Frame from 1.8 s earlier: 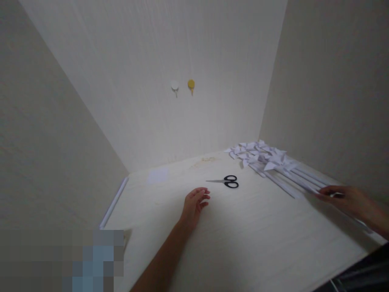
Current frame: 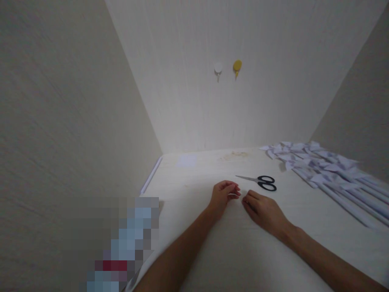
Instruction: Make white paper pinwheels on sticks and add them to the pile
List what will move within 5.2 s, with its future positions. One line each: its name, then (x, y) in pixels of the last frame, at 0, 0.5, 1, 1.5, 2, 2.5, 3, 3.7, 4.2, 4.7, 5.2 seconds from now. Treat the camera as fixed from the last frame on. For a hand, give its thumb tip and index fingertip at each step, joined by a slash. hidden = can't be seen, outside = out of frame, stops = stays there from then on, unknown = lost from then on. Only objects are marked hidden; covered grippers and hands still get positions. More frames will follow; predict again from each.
white paper square: (187, 161) (186, 159) (185, 159) (227, 147) (242, 180) (238, 204) (241, 200) (245, 200) (248, 210) (235, 191) (243, 182)
left hand: (236, 186)/(237, 187) (205, 164)/(204, 158) (193, 164)/(193, 162) (218, 148)/(218, 150) (228, 184)/(228, 184) (225, 184)/(225, 180) (238, 190)/(239, 186) (243, 194)/(245, 201) (238, 190)/(240, 196) (220, 180)/(223, 182) (227, 181)/(227, 183)
right hand: (244, 200)/(243, 204) (246, 200)/(243, 206) (245, 200)/(242, 206) (251, 188)/(251, 175) (257, 193)/(248, 191) (254, 211)/(247, 212) (248, 200)/(250, 206) (245, 198)/(250, 203) (251, 194)/(248, 196) (261, 198)/(249, 194) (254, 195)/(248, 196)

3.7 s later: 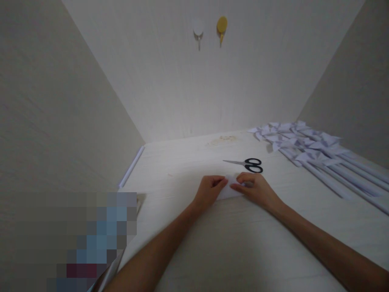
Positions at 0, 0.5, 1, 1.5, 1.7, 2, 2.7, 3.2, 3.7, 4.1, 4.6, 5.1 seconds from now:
white paper square: (229, 188) (232, 199) (219, 179) (227, 170) (233, 170) (232, 185) (228, 188) (230, 189) (232, 187) (232, 187) (232, 187) (245, 202)
left hand: (228, 180)/(231, 188) (224, 177)/(226, 183) (206, 168)/(209, 170) (212, 168)/(212, 171) (219, 174)/(215, 176) (218, 172)/(219, 169) (225, 178)/(225, 179) (227, 179)/(228, 181) (231, 181)/(230, 182) (229, 180)/(230, 182) (230, 181)/(229, 184) (237, 193)/(236, 195)
right hand: (231, 185)/(236, 189) (237, 180)/(234, 182) (248, 183)/(235, 180) (240, 181)/(234, 183) (248, 175)/(241, 177) (247, 186)/(237, 190) (234, 183)/(234, 188) (234, 179)/(235, 183) (235, 176)/(236, 180) (235, 177)/(236, 182) (234, 179)/(236, 183) (241, 186)/(234, 183)

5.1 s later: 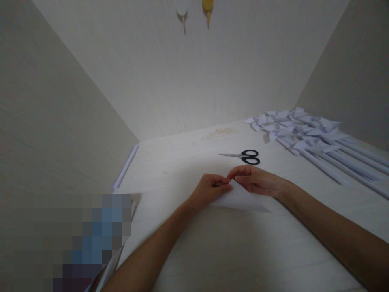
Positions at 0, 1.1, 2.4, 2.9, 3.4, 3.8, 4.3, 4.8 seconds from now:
white paper square: (238, 199) (238, 198) (236, 185) (232, 178) (219, 170) (221, 169) (217, 167) (218, 166)
left hand: (232, 187)/(232, 189) (234, 188)/(232, 191) (250, 214)/(247, 186) (252, 222)/(245, 183) (234, 190)/(219, 168) (240, 200)/(223, 176) (236, 194)/(221, 174) (233, 196)/(213, 177)
right hand: (236, 180)/(229, 178) (233, 174)/(236, 180) (232, 168)/(235, 173) (238, 165)/(239, 170) (227, 181)/(221, 175) (230, 175)/(225, 165) (226, 182)/(218, 170) (233, 169)/(229, 162)

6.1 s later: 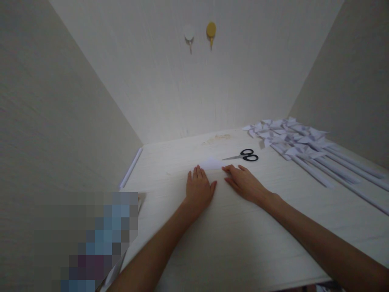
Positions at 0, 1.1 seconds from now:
left hand: (215, 180)/(202, 169) (218, 183)/(214, 169)
right hand: (227, 178)/(223, 172) (216, 184)/(213, 170)

